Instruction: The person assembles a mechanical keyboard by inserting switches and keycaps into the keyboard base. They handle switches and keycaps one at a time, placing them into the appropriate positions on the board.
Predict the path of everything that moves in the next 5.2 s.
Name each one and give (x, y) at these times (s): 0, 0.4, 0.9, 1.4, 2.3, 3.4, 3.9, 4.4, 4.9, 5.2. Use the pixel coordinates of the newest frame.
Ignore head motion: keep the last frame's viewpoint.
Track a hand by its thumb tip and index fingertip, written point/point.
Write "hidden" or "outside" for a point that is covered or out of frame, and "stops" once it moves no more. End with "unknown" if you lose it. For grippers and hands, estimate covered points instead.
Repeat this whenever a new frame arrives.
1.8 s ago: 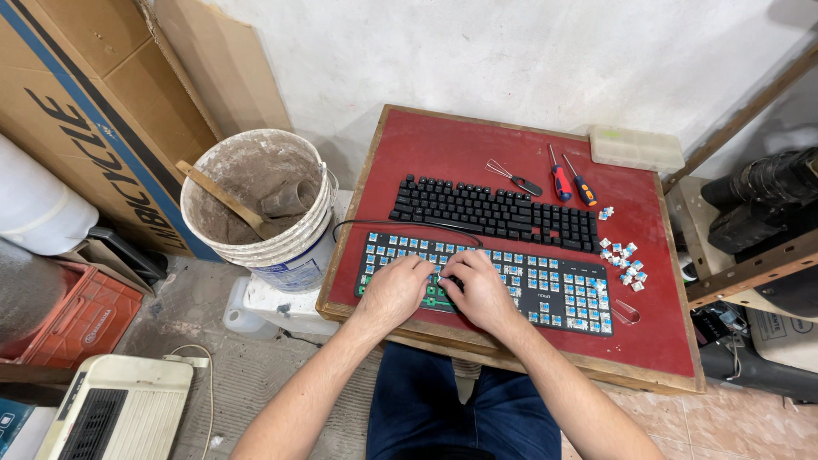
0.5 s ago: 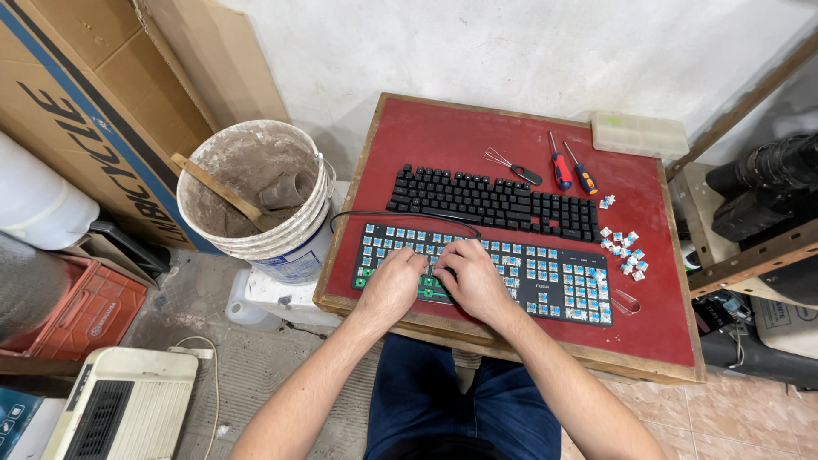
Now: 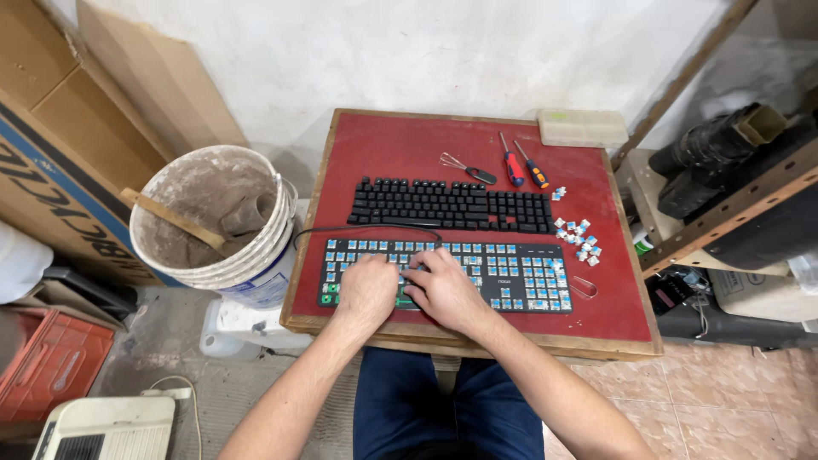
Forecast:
blue and white keyboard switch: hidden hidden (600, 251) (579, 253) (374, 279) hidden hidden hidden hidden hidden
blue and white keyboard switch: hidden hidden hidden (544, 258) (364, 280) hidden hidden hidden hidden hidden
blue and white keyboard switch: hidden hidden hidden hidden hidden hidden (594, 244) (602, 251) (534, 259) hidden
blue and white keyboard switch: hidden hidden hidden hidden hidden hidden hidden hidden (517, 234) (410, 267)
left hand: (391, 276)/(390, 281) (517, 258)/(514, 256) (588, 252)/(580, 247) (543, 266)/(545, 254) (360, 282)/(366, 274) (395, 270)/(388, 269) (563, 252)/(561, 244) (592, 250)/(589, 249) (517, 246)/(526, 236) (423, 270)/(431, 257)
right hand: (409, 286)/(410, 278) (551, 258)/(547, 249) (595, 266)/(599, 257) (577, 261)/(581, 249) (378, 284)/(373, 284) (410, 280)/(405, 272) (593, 253)/(593, 244) (602, 261)/(606, 253) (538, 266)/(539, 253) (442, 292)/(434, 285)

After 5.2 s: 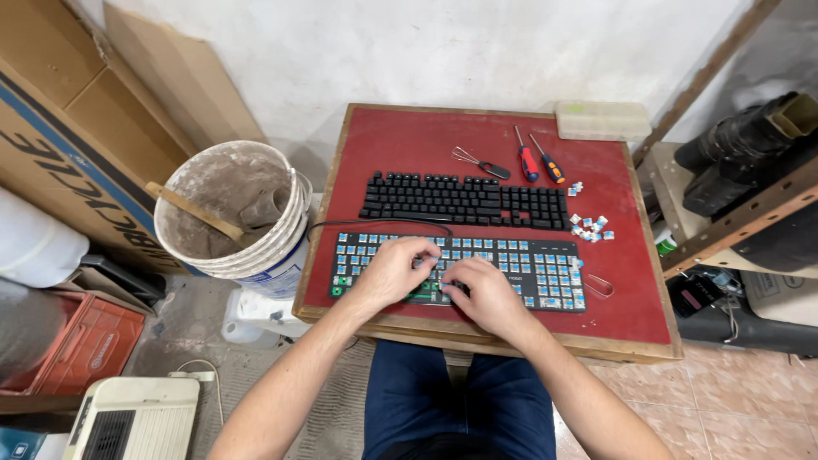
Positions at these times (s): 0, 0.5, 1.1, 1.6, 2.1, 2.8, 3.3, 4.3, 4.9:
blue and white keyboard switch: hidden hidden hidden (482, 276) (405, 285) hidden hidden hidden hidden
handful of blue and white keyboard switches: hidden hidden hidden hidden hidden hidden hidden (453, 260) (417, 263)
left hand: (431, 265)/(441, 253) (421, 287)/(425, 284) (426, 289)/(422, 288) (425, 287)/(420, 289) (404, 290)/(404, 275) (403, 298)/(402, 297) (486, 282)/(485, 279) (449, 266)/(444, 250) (395, 285)/(401, 278)
right hand: (450, 287)/(442, 280) (437, 288)/(439, 287) (550, 258)/(549, 246) (480, 275)/(482, 268) (406, 294)/(399, 268) (468, 272)/(462, 263) (601, 246)/(604, 217) (452, 270)/(443, 253) (420, 273)/(411, 255)

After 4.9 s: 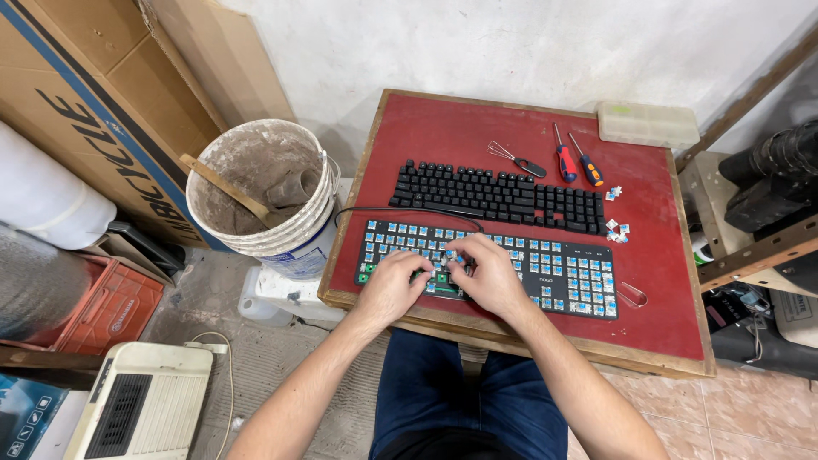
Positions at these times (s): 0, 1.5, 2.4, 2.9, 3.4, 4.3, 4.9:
handful of blue and white keyboard switches: (451, 256) (453, 258) (459, 258) (444, 262) (432, 256) hidden hidden
left hand: (426, 276)/(433, 269) (445, 261)/(449, 249) (430, 276)/(435, 274) (428, 274)/(429, 274) (425, 267)/(426, 249) (406, 275)/(411, 272) (406, 276)/(407, 274)
right hand: (453, 266)/(446, 247) (451, 266)/(446, 248) (456, 266)/(452, 248) (448, 267)/(441, 253) (430, 268)/(426, 251) (425, 278)/(418, 275) (425, 278)/(420, 272)

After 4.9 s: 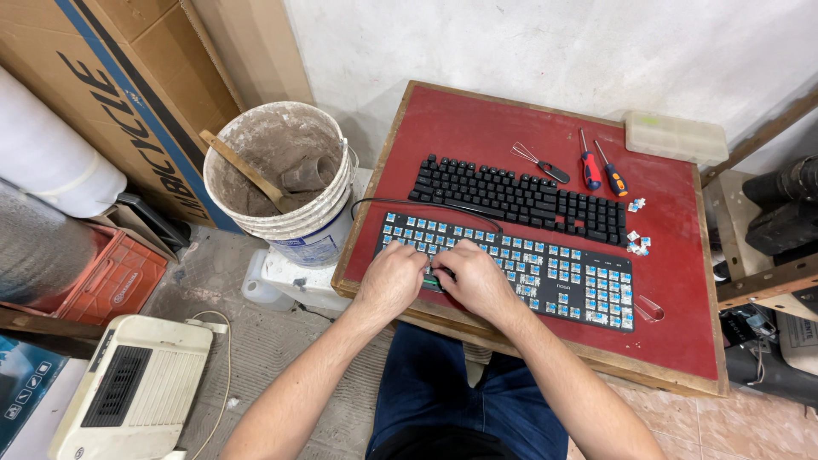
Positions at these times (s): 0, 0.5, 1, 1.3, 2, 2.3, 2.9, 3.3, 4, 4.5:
blue and white keyboard switch: hidden hidden hidden hidden (631, 252) (555, 252) hidden hidden hidden hidden
handful of blue and white keyboard switches: hidden hidden hidden (648, 245) (645, 256) (576, 249) (438, 258) stops
left hand: (422, 271)/(423, 269) (424, 269)/(421, 270) (576, 262)/(574, 258) (633, 246)/(631, 241) (629, 261)/(635, 254) (555, 259)/(564, 253) (405, 263)/(408, 259) (409, 269)/(406, 266) (415, 271)/(410, 269) (424, 264)/(428, 252)
right hand: (442, 275)/(438, 268) (442, 277)/(443, 266) (626, 257)/(624, 246) (649, 259)/(656, 237) (642, 262)/(645, 252) (576, 255)/(577, 238) (434, 262)/(432, 250) (435, 264)/(434, 254) stops

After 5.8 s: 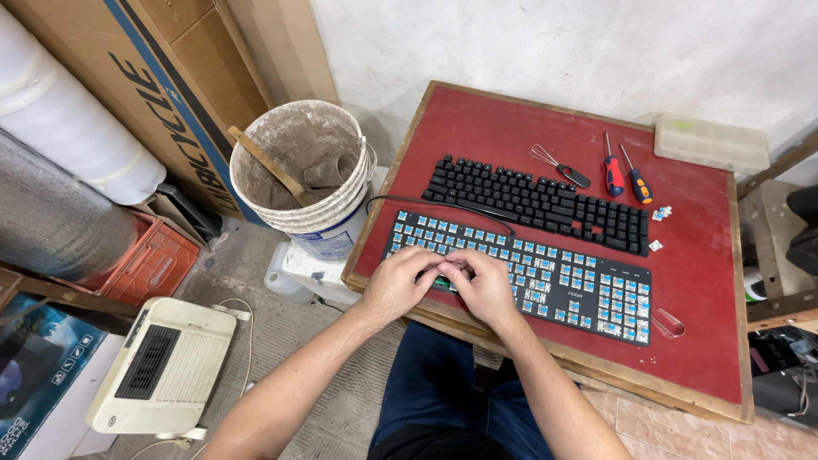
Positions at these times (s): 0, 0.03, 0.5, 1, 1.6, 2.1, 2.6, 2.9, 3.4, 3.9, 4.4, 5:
small bunch of blue and white keyboard switches: (661, 213) (661, 213) (661, 213) (661, 213) (661, 213) (661, 213) (668, 219) (575, 232) (441, 249) (432, 253) (427, 251) (413, 251)
left hand: (438, 269)/(443, 261) (438, 269)/(443, 262) (435, 264)/(440, 258) (410, 274)/(408, 270) (440, 269)/(437, 264) (518, 288)/(512, 287) (516, 289)/(511, 288) (512, 272)/(513, 266) (413, 255)/(418, 248) (384, 266)/(387, 261) (387, 265)/(388, 260) (407, 253)/(415, 246)
right hand: (440, 266)/(446, 257) (440, 266)/(445, 258) (444, 266)/(444, 261) (443, 268)/(442, 266) (511, 251)/(510, 247) (667, 241)/(670, 222) (660, 227)/(664, 215) (575, 237)/(578, 222) (437, 264)/(433, 249) (428, 264)/(425, 248) (424, 263)/(422, 241) (418, 257)/(419, 238)

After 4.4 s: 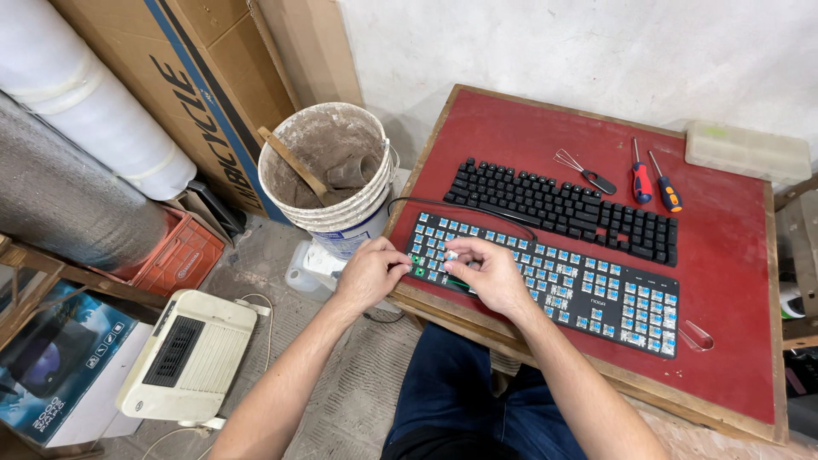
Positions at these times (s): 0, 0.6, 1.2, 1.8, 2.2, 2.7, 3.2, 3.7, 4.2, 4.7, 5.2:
left hand: (409, 267)/(410, 263) (430, 257)/(439, 250) (418, 259)/(417, 258) (417, 263)/(412, 259) (444, 264)/(451, 247) (427, 270)/(432, 259) (423, 275)/(418, 272) (441, 280)/(428, 268) (637, 304)/(641, 287) (645, 329)/(654, 303) (646, 329)/(651, 301)
right hand: (447, 267)/(446, 245) (441, 261)/(442, 242) (442, 263)/(442, 251) (443, 260)/(447, 244) (448, 259)/(453, 241) (453, 254)/(452, 251) (453, 257)/(452, 256) (541, 258)/(540, 251) (691, 270)/(694, 267) (677, 345)/(681, 338) (697, 355)/(686, 343)

